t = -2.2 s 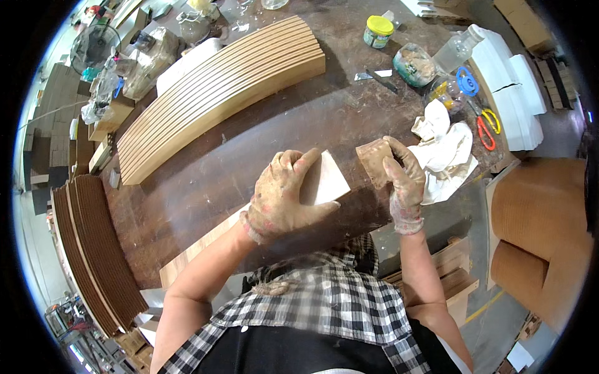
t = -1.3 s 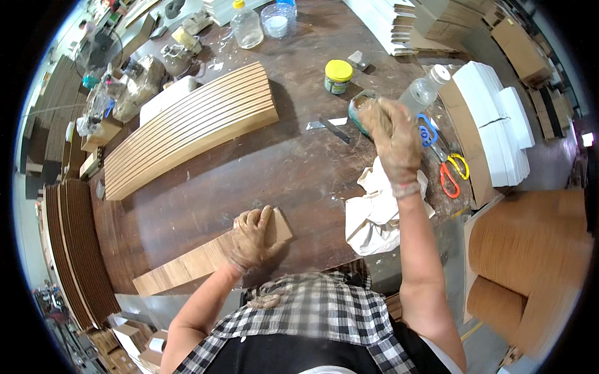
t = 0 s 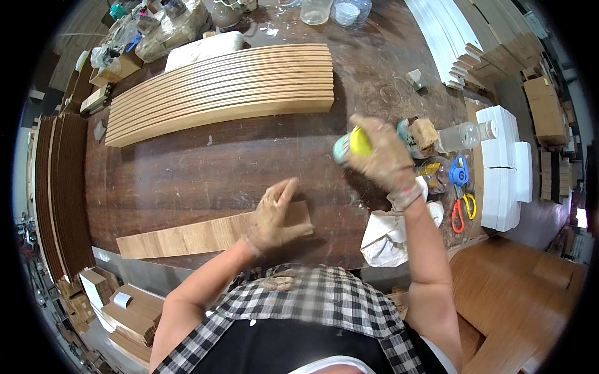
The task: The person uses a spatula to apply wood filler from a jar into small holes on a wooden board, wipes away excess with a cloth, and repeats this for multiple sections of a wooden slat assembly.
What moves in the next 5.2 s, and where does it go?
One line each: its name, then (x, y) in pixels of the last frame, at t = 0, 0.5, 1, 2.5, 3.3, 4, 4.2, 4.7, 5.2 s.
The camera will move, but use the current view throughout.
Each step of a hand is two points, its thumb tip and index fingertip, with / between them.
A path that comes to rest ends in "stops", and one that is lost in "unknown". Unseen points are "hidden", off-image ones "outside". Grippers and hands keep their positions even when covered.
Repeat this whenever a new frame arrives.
wood filler jar: (344, 149) (321, 196) (302, 154) (298, 186) (290, 190) (295, 197) (295, 198) (283, 195) (285, 193)
yellow jar lid: (359, 142) (327, 180) (332, 167) stops
dark metal spatula: (381, 138) (381, 138) (381, 138) (302, 177) (294, 182) (299, 189) (299, 189) (292, 188) (289, 184)
left hand: (307, 225)/(296, 179) (335, 209)/(324, 183) (319, 171)/(300, 133) (303, 202)/(293, 163) (302, 204)/(289, 169) (297, 213)/(288, 172) (299, 212)/(288, 172) (299, 209)/(280, 173) (294, 202)/(278, 168)
right hand: (349, 154)/(358, 117) (322, 184)/(326, 163) (367, 149)/(368, 138) (317, 186)/(309, 173) (312, 195)/(306, 190) (313, 195)/(306, 186) (314, 192)/(308, 189) (304, 192)/(296, 192) (305, 190)/(298, 178)

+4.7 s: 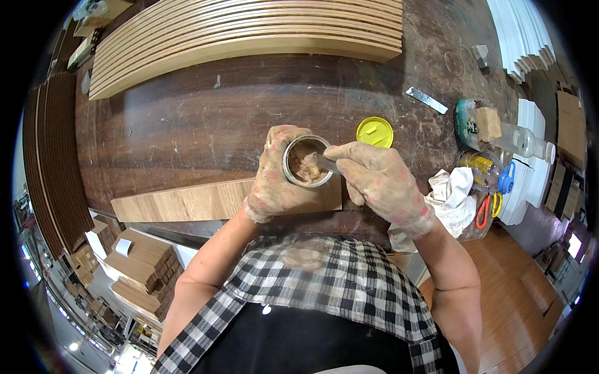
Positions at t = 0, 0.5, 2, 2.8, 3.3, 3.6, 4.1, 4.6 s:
wood filler jar: (309, 162) (312, 159) (320, 167) (328, 172) (321, 171) (326, 174) stops
dark metal spatula: (328, 165) (328, 164) (334, 160) (333, 163) (332, 164) (317, 165) (315, 165) (332, 157)
left hand: (328, 183)/(310, 137) (324, 174)/(309, 131) (333, 188)/(324, 139) (339, 195)/(336, 150) (335, 196)/(334, 150) (338, 201)/(342, 152) (339, 198)/(342, 156) (339, 193)/(340, 147)
right hand: (342, 170)/(329, 165) (346, 169)/(338, 151) (359, 177)/(345, 158) (341, 197)/(323, 180) (359, 182)/(345, 163) (344, 179)/(330, 162) (351, 180)/(330, 161) (357, 170)/(342, 152)

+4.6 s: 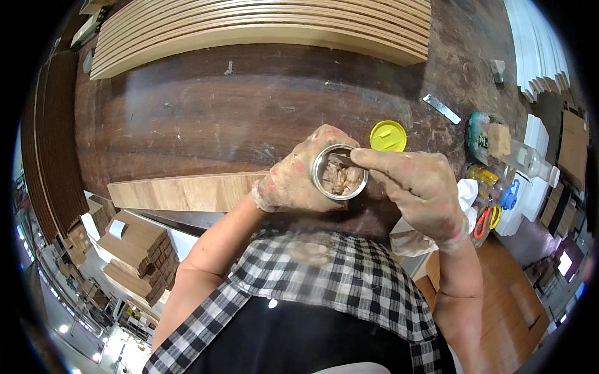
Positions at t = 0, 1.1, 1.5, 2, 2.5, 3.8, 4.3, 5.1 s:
wood filler jar: (339, 173) (341, 182) (341, 181) (342, 184) (343, 192) (338, 217) (342, 222) (346, 183)
dark metal spatula: (348, 161) (352, 178) (364, 177) (356, 178) (363, 193) (373, 224) (369, 225) (386, 206)
left hand: (348, 196)/(354, 149) (349, 198)/(358, 156) (348, 199)/(358, 156) (349, 200)/(358, 160) (350, 206)/(362, 165) (344, 227)/(353, 189) (345, 230)/(353, 192) (299, 202)/(295, 154)
right hand: (372, 176)/(359, 157) (370, 183)/(356, 168) (381, 183)/(367, 166) (374, 186)/(364, 170) (380, 189)/(363, 184) (393, 219)/(374, 214) (388, 225)/(373, 215) (394, 221)/(383, 200)

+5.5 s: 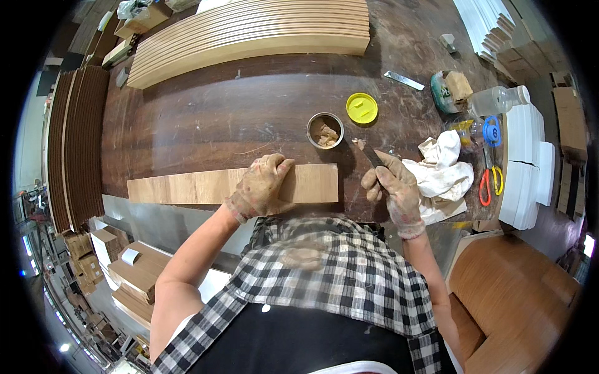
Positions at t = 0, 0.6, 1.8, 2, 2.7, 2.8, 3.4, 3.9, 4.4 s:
light wooden board: (228, 185) (227, 203) (232, 190) (234, 189) (240, 179) (241, 180) (246, 186) stops
dark metal spatula: (373, 157) (374, 200) (372, 200) (368, 203) (377, 185) (376, 187) (368, 190) (363, 195) (362, 192)
left hand: (291, 204)/(292, 161) (297, 242)/(304, 180) (304, 238)/(318, 180) (306, 238)/(320, 182) (310, 207)/(322, 162) (310, 203)/(321, 162) (305, 215)/(324, 171) stops
right hand: (381, 168)/(369, 155) (391, 214)/(380, 194) (387, 217)/(377, 196) (385, 219)/(374, 200) (389, 203)/(381, 182) (388, 203)/(380, 182) (379, 206)/(375, 187) (374, 213)/(367, 194) (380, 210)/(367, 191)

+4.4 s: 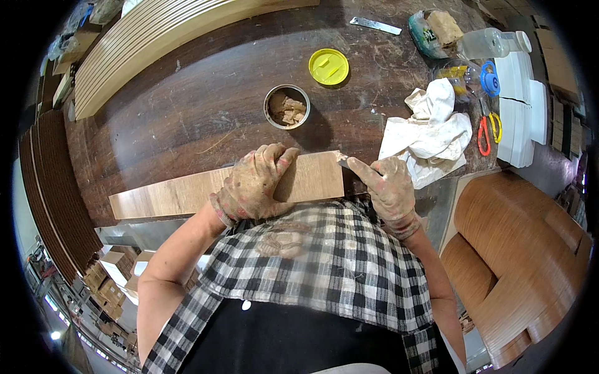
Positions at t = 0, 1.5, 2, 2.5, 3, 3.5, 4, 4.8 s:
light wooden board: (215, 187) (215, 187) (214, 187) (213, 186) (211, 185) (211, 179) (203, 183) (203, 183)
dark metal spatula: (345, 163) (346, 164) (349, 165) (350, 160) (357, 149) (360, 141) (300, 107) (302, 106)
left hand: (287, 202)/(296, 150) (285, 203)/(295, 149) (284, 202)/(295, 150) (282, 202)/(294, 147) (281, 200)/(292, 147) (290, 181)/(284, 135) (304, 130)/(279, 78) (309, 129)/(292, 86)
right hand: (369, 179)/(351, 162) (371, 183)/(353, 164) (372, 184)/(354, 165) (374, 181)/(356, 162) (374, 170)/(364, 150) (370, 154)/(359, 135) (318, 115)/(303, 98) (318, 112)/(307, 103)

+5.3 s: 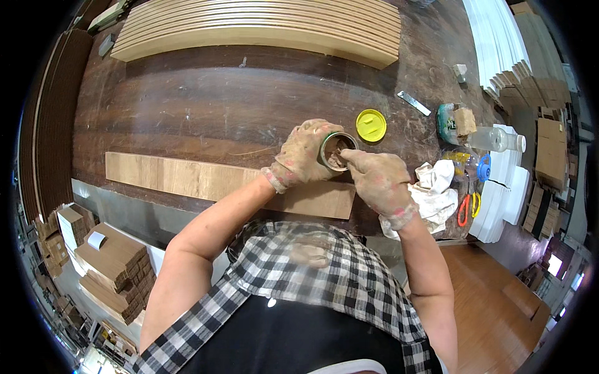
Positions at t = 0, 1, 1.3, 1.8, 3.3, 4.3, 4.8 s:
wood filler jar: (338, 151) (341, 150) (342, 150) (341, 151) (327, 148) (335, 149) (355, 147)
yellow jar lid: (371, 125) (371, 125) (371, 125) (371, 125) (371, 125) (361, 130) (372, 143)
dark metal spatula: (341, 154) (361, 148) (358, 166) (369, 171) (440, 129) (426, 124) (426, 124)
left hand: (340, 170)/(341, 130) (342, 165)/(345, 125) (344, 165)/(346, 129) (343, 165)/(344, 131) (328, 167)/(335, 131) (338, 166)/(339, 130) (364, 172)/(369, 129)
right hand: (355, 162)/(351, 157) (373, 171)/(368, 152) (378, 187)/(365, 167) (375, 176)/(368, 171) (435, 145)/(442, 131) (377, 126)/(381, 118) (366, 153)/(373, 133)

